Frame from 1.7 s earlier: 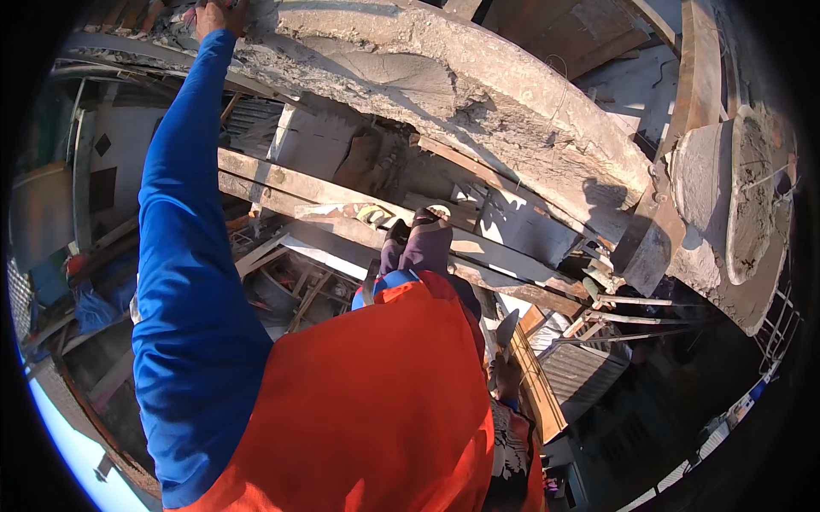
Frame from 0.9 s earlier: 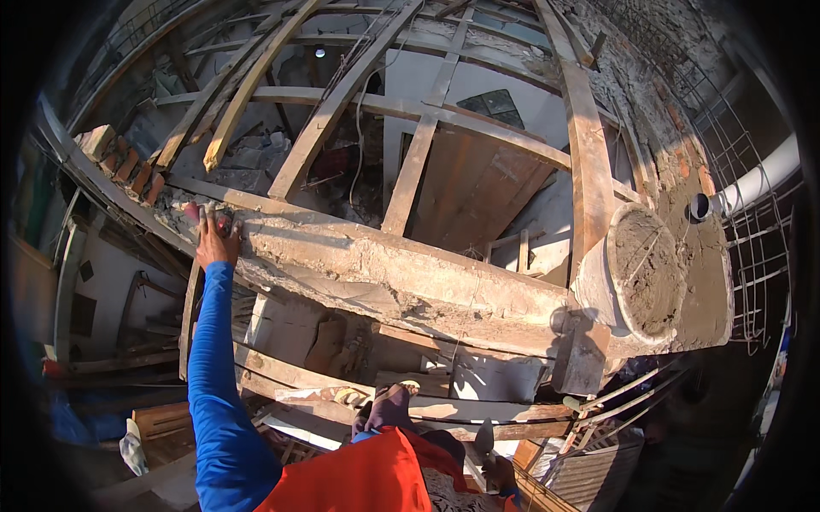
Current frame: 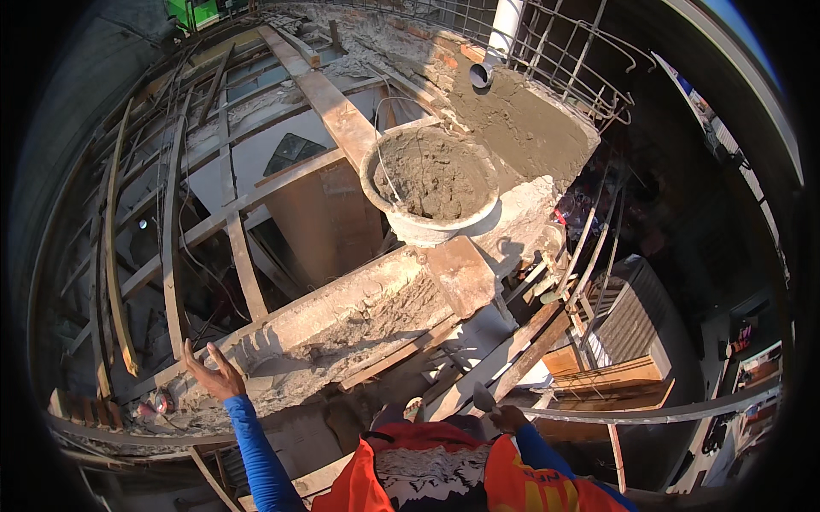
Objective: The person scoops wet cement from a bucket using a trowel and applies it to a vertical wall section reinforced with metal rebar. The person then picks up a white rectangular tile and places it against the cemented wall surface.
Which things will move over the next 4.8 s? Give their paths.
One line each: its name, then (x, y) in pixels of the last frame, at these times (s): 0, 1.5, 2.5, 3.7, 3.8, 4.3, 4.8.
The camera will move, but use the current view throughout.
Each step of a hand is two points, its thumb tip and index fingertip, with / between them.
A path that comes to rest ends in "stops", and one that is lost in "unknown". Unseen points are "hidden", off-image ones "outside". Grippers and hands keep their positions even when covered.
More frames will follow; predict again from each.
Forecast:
metal trowel with pale handle: (488, 404) (527, 412) (545, 223) (485, 241) (497, 226) (495, 233) (492, 244)
white bucket of cement: (429, 183) (429, 183) (433, 205) (465, 207) (463, 204) (456, 207) (466, 214)
left hand: (209, 344)/(185, 340) (336, 233)/(327, 223) (398, 200)/(373, 184) (448, 209)/(424, 193) (440, 209)/(416, 194) (429, 212)/(406, 197) (454, 211)/(428, 195)
right hand: (490, 419)/(497, 420) (520, 430)/(522, 434) (589, 261)/(572, 248) (512, 250)/(509, 257) (523, 234)/(511, 224) (531, 238)/(517, 228) (510, 253)/(513, 260)

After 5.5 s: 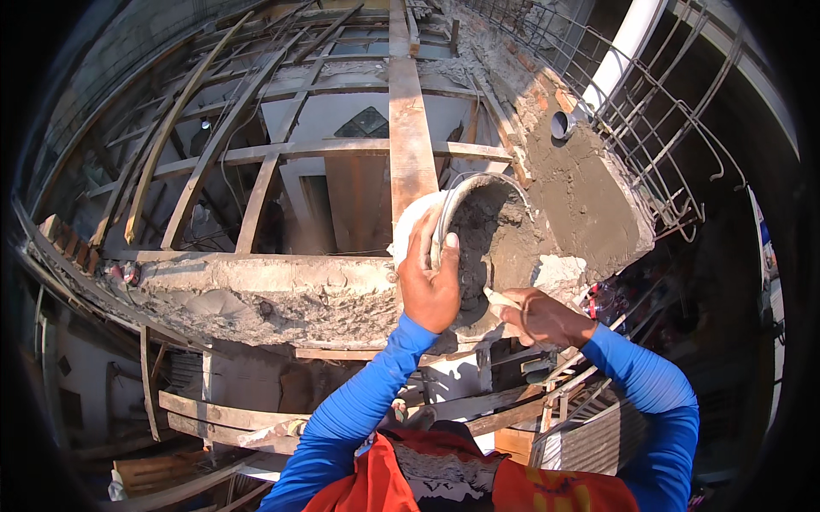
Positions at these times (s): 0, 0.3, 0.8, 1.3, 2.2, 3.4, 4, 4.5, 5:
metal trowel with pale handle: (491, 293) (492, 275) (494, 281) (527, 240) (507, 293) (481, 247) (487, 226) (600, 335) (629, 345)
white bucket of cement: (474, 253) (468, 243) (470, 248) (466, 244) (470, 245) (453, 221) (424, 209) (415, 212) (415, 212)
left hand: (453, 239)/(440, 207) (431, 225)/(419, 195) (446, 226)/(432, 199) (428, 225)/(417, 197) (437, 227)/(425, 200) (390, 171)/(389, 156) (347, 166)/(357, 163) (316, 188)/(301, 159) (645, 254)/(639, 214)
right hand: (498, 313)/(494, 314) (515, 305)/(506, 304) (499, 309)/(499, 315) (544, 283)/(545, 261) (518, 310)/(520, 307) (522, 266)/(494, 279) (529, 249)/(501, 264) (619, 373)/(591, 371) (633, 366)/(620, 359)

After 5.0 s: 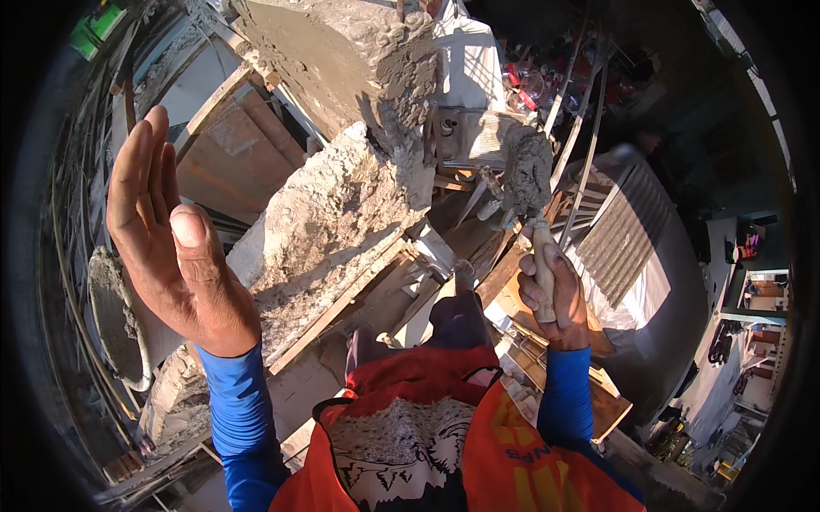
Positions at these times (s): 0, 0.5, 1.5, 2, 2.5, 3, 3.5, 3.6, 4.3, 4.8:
metal trowel with pale handle: (529, 205) (523, 121) outside outside outside outside outside outside outside outside
right hand: (553, 245)/(526, 232) (532, 147)/(513, 146) outside outside outside outside outside outside outside outside

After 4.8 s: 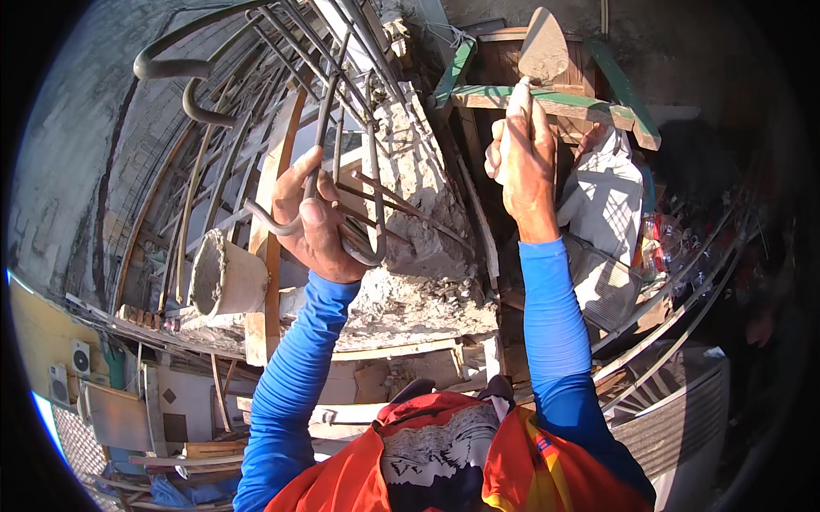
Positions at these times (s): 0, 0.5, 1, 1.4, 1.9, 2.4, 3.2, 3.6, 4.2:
metal trowel with pale handle: (537, 67) (361, 356) (229, 280) (239, 301) (232, 283) (290, 282) (539, 364) (562, 177) (444, 83)
white bucket of cement: (228, 275) (228, 275) (232, 274) (233, 275) (234, 269) (240, 263) (235, 274) stops
left hand: (302, 202)/(302, 155) (173, 289)/(170, 294) (208, 285)/(204, 272) (215, 277)/(210, 263) (210, 268)/(211, 254) (209, 261)/(217, 257) (175, 274)/(169, 264) (198, 295)/(184, 288) (191, 352)/(181, 348)
right hand: (512, 111)/(508, 99) (333, 423)/(368, 362) (237, 292)/(249, 278) (241, 299)/(251, 310) (240, 284)/(248, 294) (288, 322)/(300, 322) (531, 415)/(526, 393) (557, 212)/(542, 205) (437, 112)/(442, 104)

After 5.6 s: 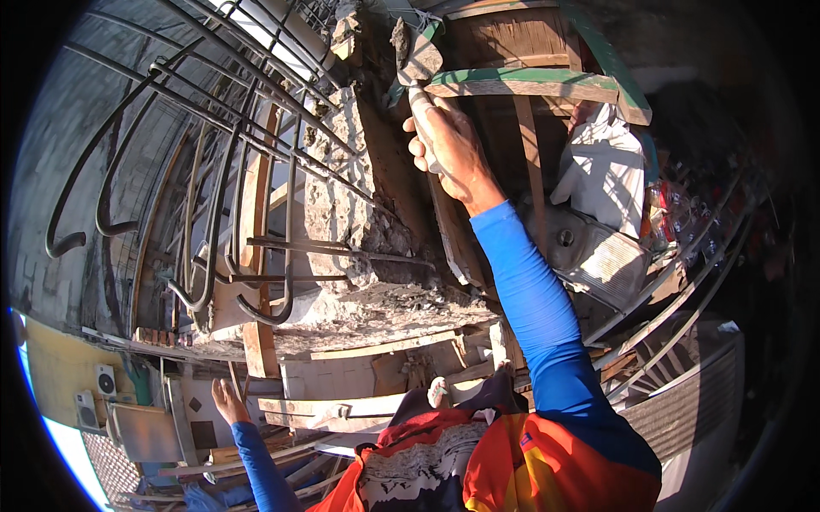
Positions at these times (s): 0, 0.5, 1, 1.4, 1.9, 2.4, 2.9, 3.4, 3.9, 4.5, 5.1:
metal trowel with pale handle: (416, 74) (470, 58) outside (192, 317) (231, 305) (202, 307) (250, 366) (494, 355) (507, 202) (480, 131) (430, 54)
white bucket of cement: (228, 301) (228, 301) (228, 301) (221, 290) (222, 298) (219, 293) (223, 285) (225, 288) (233, 294) (233, 294) (227, 287)
left hand: (222, 382)/(215, 379) (219, 390)/(219, 388) (202, 356)/(206, 351) (196, 300)/(208, 289) (201, 306)/(199, 291) (200, 301)/(201, 288) (207, 295)/(215, 285) (195, 305)/(201, 300) (197, 331)/(194, 330) (195, 328)/(190, 324) (209, 334)/(199, 326)
right hand: (424, 108)/(413, 110) (463, 111)/(462, 88) outside/(572, 505) (205, 348)/(205, 322) (229, 309)/(241, 299) (207, 311)/(218, 317) (260, 427)/(273, 403) (494, 414)/(500, 389) (490, 249)/(497, 234) (468, 172)/(466, 154) (398, 97)/(425, 78)

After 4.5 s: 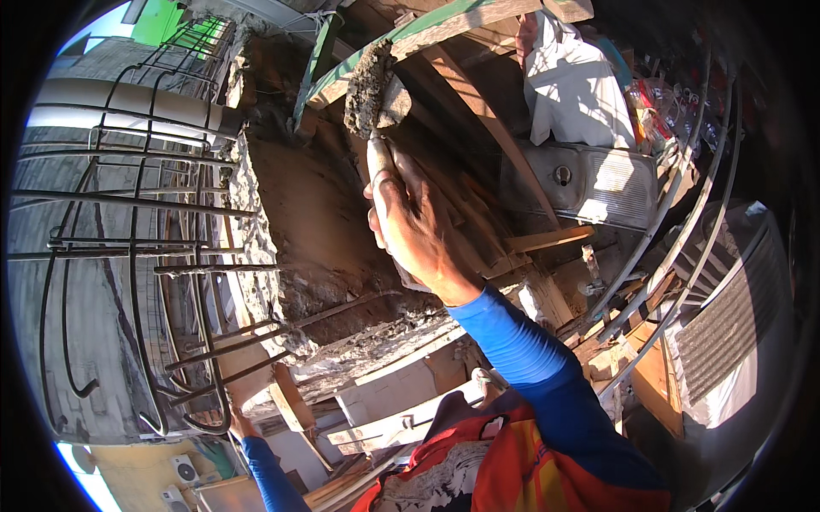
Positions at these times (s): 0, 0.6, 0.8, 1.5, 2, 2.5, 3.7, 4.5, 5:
metal trowel with pale handle: (378, 118) (288, 63) (269, 107) (267, 134) (271, 104) (273, 115) (298, 113) (275, 145) (331, 40)
left hand: (228, 405)/(224, 402) (243, 406)/(232, 401) stops
right hand: (379, 175)/(379, 151) (274, 128)/(298, 90) (278, 146)/(283, 123) (319, 120)/(301, 140) (284, 145)/(292, 113) (291, 146)/(287, 131) (303, 142)/(307, 132) (320, 135)/(301, 154) (304, 117)/(324, 81)

